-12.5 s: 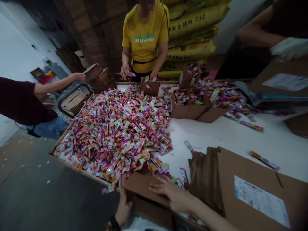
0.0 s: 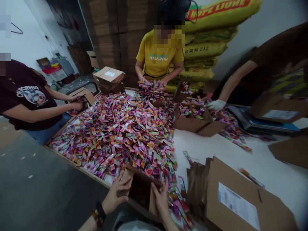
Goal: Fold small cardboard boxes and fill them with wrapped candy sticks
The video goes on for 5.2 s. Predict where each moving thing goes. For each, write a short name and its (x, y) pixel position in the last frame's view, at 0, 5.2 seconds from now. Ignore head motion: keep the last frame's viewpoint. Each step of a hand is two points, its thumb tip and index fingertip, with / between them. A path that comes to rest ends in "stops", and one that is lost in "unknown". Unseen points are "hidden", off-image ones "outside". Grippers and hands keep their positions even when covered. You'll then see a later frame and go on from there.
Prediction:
small brown cardboard box with white label: (141, 191) (134, 159)
left hand: (129, 194)/(132, 184) (128, 162)/(134, 159)
right hand: (151, 183)/(158, 174) (138, 152)/(135, 152)

